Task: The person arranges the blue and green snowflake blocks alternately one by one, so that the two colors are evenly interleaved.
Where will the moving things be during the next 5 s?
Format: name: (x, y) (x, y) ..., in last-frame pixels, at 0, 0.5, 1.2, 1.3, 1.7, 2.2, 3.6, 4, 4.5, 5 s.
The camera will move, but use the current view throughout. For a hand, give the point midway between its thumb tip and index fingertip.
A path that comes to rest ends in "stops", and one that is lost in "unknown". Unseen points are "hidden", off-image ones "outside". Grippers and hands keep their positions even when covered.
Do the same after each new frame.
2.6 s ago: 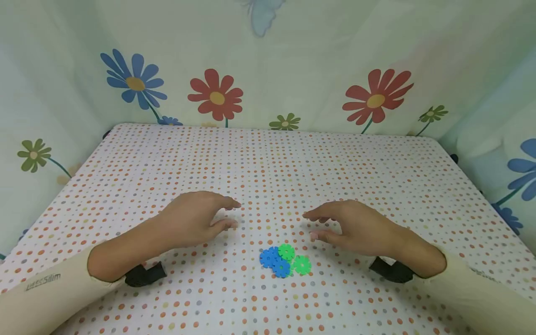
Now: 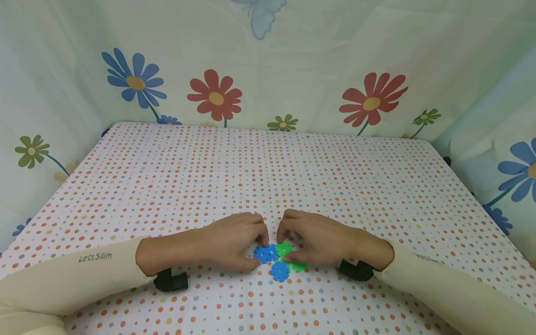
blue snowflake block: (262, 254) (258, 248) (257, 245) (257, 245) (256, 244) (255, 244) (221, 170) stops
green snowflake block: (284, 249) (284, 246) (282, 243) (282, 243) (282, 243) (281, 241) (243, 167) (236, 170) stops
left hand: (274, 256) (268, 249) (269, 246) (269, 245) (268, 245) (266, 246) (232, 170) stops
right hand: (293, 252) (293, 248) (291, 246) (290, 246) (290, 247) (289, 241) (254, 167) (247, 170) stops

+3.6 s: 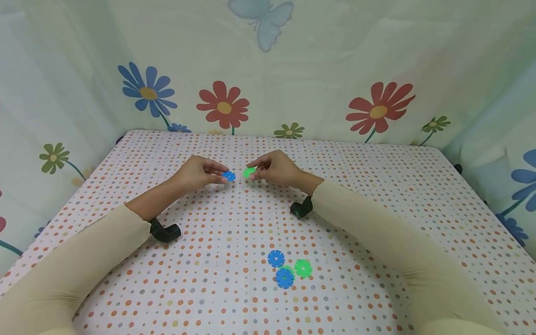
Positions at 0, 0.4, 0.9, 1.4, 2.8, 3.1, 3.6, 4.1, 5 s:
green snowflake block: (250, 173) (243, 176) (244, 177) (242, 178) stops

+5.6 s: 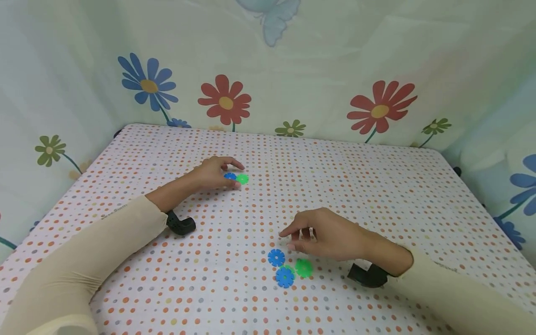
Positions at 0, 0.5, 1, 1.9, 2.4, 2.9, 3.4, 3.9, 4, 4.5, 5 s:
blue snowflake block: (285, 277) (285, 277) (285, 277) (283, 279) (285, 246) (276, 204) (268, 186) (260, 179) stops
right hand: (297, 242) (313, 270) (308, 271) (292, 283) (295, 249) (286, 207) (276, 187) (269, 180) stops

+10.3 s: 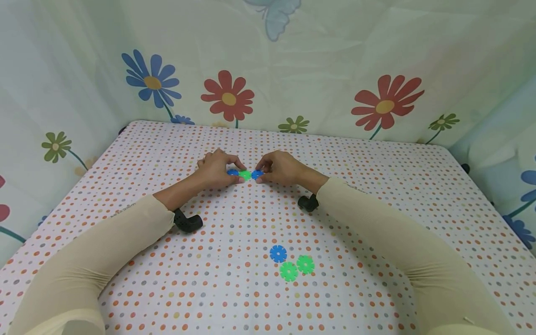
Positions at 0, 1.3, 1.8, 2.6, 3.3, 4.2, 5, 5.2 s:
left hand: (256, 175) (256, 174) (261, 172) (268, 175) stops
right hand: (268, 176) (268, 172) (298, 226) (313, 258) (316, 267) stops

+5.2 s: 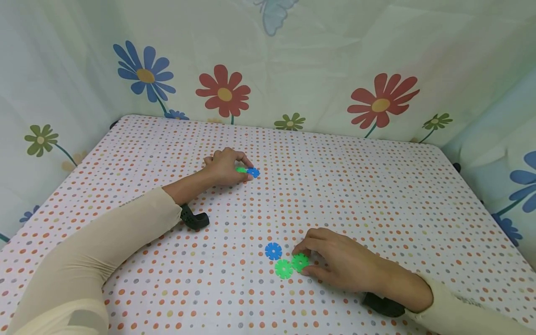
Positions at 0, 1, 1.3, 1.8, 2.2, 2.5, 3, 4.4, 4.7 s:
green snowflake block: (300, 262) (299, 264) (297, 264) (297, 262) (300, 235) (289, 208) (274, 179) (267, 173) (266, 174)
right hand: (309, 265) (309, 266) (308, 266) (309, 262) (312, 235) (302, 207) (286, 178) (280, 173) (280, 174)

